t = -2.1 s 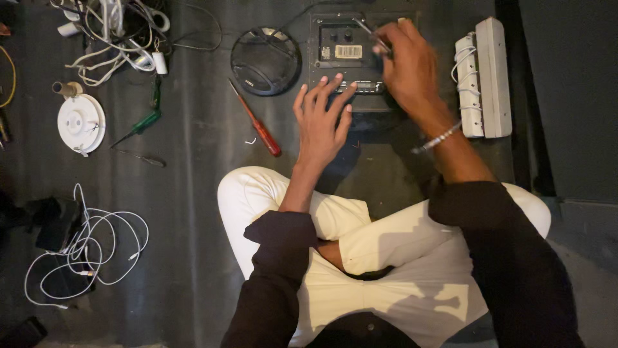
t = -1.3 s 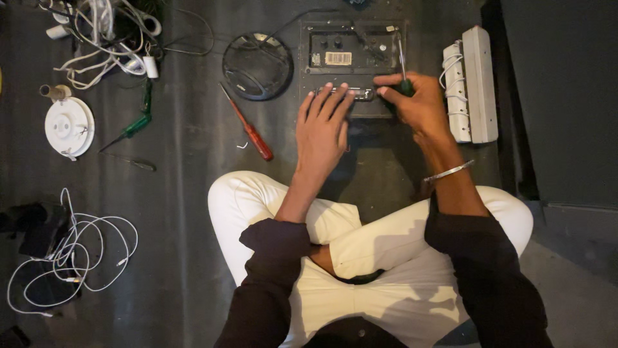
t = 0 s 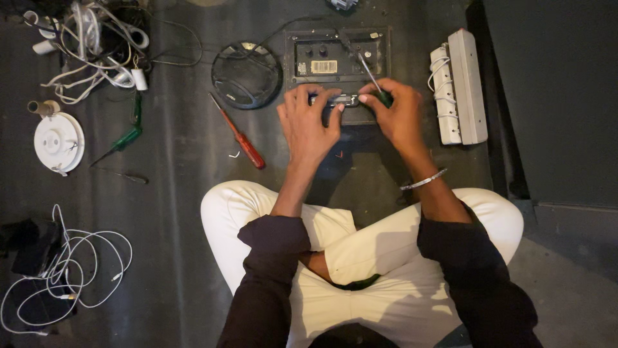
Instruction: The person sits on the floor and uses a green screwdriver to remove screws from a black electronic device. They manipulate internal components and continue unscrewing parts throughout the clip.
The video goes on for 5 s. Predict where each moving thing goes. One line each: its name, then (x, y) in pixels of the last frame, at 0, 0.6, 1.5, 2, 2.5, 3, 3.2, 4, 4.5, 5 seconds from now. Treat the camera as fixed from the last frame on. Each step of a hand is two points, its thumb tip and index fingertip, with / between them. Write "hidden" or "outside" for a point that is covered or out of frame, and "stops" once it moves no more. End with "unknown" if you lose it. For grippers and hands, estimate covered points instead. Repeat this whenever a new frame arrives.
green-handled screwdriver: (374, 80) (381, 77) (374, 81) (365, 90) (365, 88) (362, 89) (377, 83) (386, 70) (381, 73) (380, 74)
left hand: (340, 108)/(336, 92) (338, 109)/(335, 93) (336, 111)/(334, 94) (337, 110)/(335, 93) (339, 109)/(336, 92) (356, 118)/(351, 95) (360, 117)/(352, 95) (362, 120)/(354, 101) stops
right hand: (361, 97)/(366, 90) (364, 97)/(367, 89) (360, 101)/(361, 93) (356, 103)/(359, 94) (358, 100)/(360, 93) (358, 101)/(365, 95) (363, 95)/(377, 69) (385, 69)/(402, 39) (379, 74)/(396, 36) (378, 76)/(395, 36)

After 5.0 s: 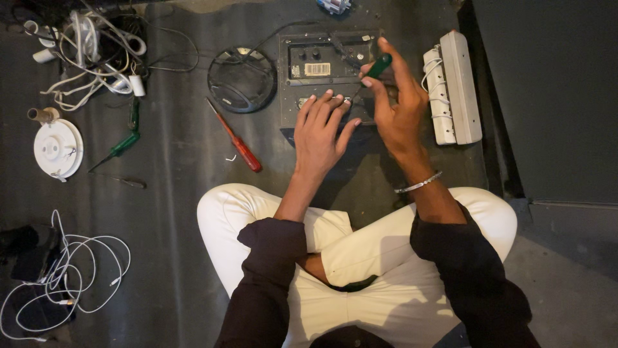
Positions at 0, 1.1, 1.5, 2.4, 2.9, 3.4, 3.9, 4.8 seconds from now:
right hand: (369, 78)/(384, 39) (358, 82)/(371, 51) (361, 81)/(382, 57) (360, 78)/(376, 57) (358, 82)/(376, 64) (359, 85)/(381, 60) (355, 83)/(377, 56) (366, 80)/(374, 55)

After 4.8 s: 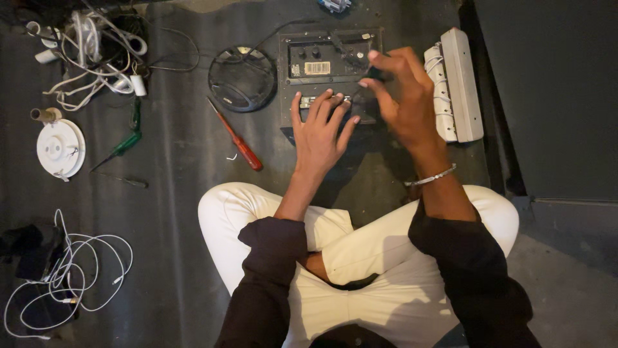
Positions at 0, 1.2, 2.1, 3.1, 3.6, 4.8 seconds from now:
right hand: (365, 78)/(373, 53) (356, 83)/(369, 60) (355, 84)/(366, 55) (354, 82)/(361, 55) (360, 85)/(359, 57) (363, 86)/(364, 60)

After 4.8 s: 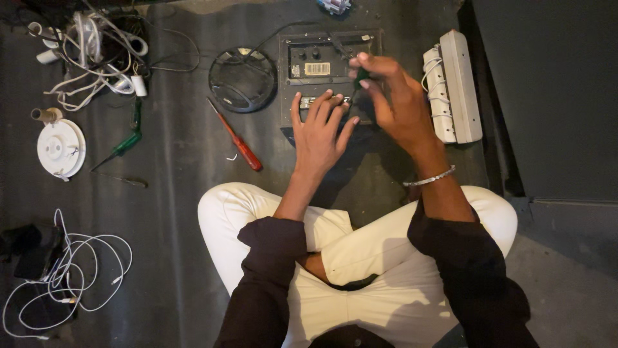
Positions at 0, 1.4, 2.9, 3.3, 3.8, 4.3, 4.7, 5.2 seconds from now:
left hand: (355, 119)/(345, 108) (362, 128)/(345, 108) stops
right hand: (364, 88)/(365, 61) (361, 86)/(366, 57) (368, 78)/(365, 52) (365, 78)/(364, 48) (370, 81)/(363, 56) (356, 84)/(362, 55) (357, 84)/(360, 50) (363, 85)/(353, 58)

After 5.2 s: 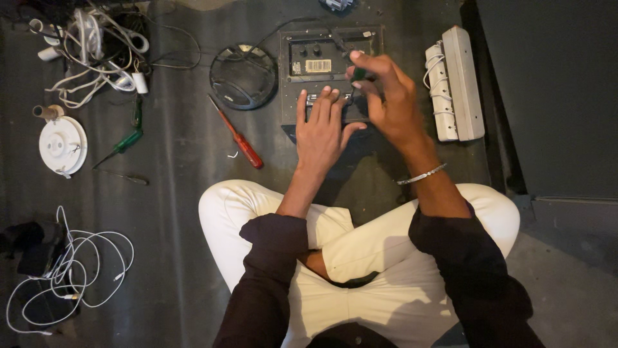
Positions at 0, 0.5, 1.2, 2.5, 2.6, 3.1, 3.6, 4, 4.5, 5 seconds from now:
green-handled screwdriver: (356, 79) (357, 79) (357, 79) (371, 74) (378, 69) (388, 65) (389, 70) (376, 89) (373, 87) (352, 107)
left hand: (364, 126)/(340, 98) (364, 127)/(340, 100) (364, 126)/(340, 99) (363, 125)/(337, 93) (362, 125)/(338, 90) (304, 97)/(290, 83) (300, 96)/(282, 82) (300, 97)/(283, 84) (299, 96)/(285, 84) (269, 118)/(277, 110)
right hand: (364, 82)/(355, 55) (360, 80)/(358, 54) (353, 80)/(360, 54) (368, 73)/(384, 43) (369, 70)/(393, 35) (381, 65)/(414, 30) (387, 66)/(420, 32) (378, 75)/(388, 45) (355, 102)/(368, 87) (328, 137)/(325, 86)

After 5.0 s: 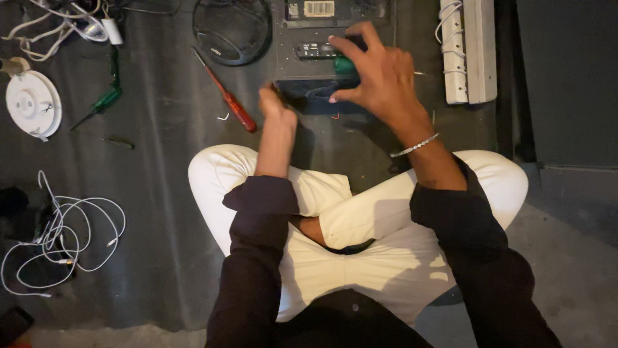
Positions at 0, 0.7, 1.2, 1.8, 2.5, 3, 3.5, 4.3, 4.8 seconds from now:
green-handled screwdriver: (362, 68) (364, 69) (411, 51) (405, 55) (359, 86) (355, 84) (350, 93) (331, 113) (334, 121)
black box-shaped electronic device: (334, 33) (344, 27) (374, 30) (373, 29) (356, 26) (352, 24) (334, 40) (305, 55) (307, 52)
left hand: (268, 80)/(276, 72) (287, 90)/(295, 85) (347, 101)/(330, 91) (349, 87)/(327, 89) (277, 60)/(273, 63) (319, 59)/(317, 35) (309, 51)/(298, 53) (295, 82)/(280, 84) (300, 81)/(254, 91)
right hand: (334, 102)/(333, 42) (346, 83)/(342, 33) (396, 66)/(384, 18) (388, 76)/(389, 27) (338, 89)/(352, 42) (337, 95)/(343, 46) (336, 111)/(328, 65) (333, 102)/(311, 72) (328, 108)/(314, 70)

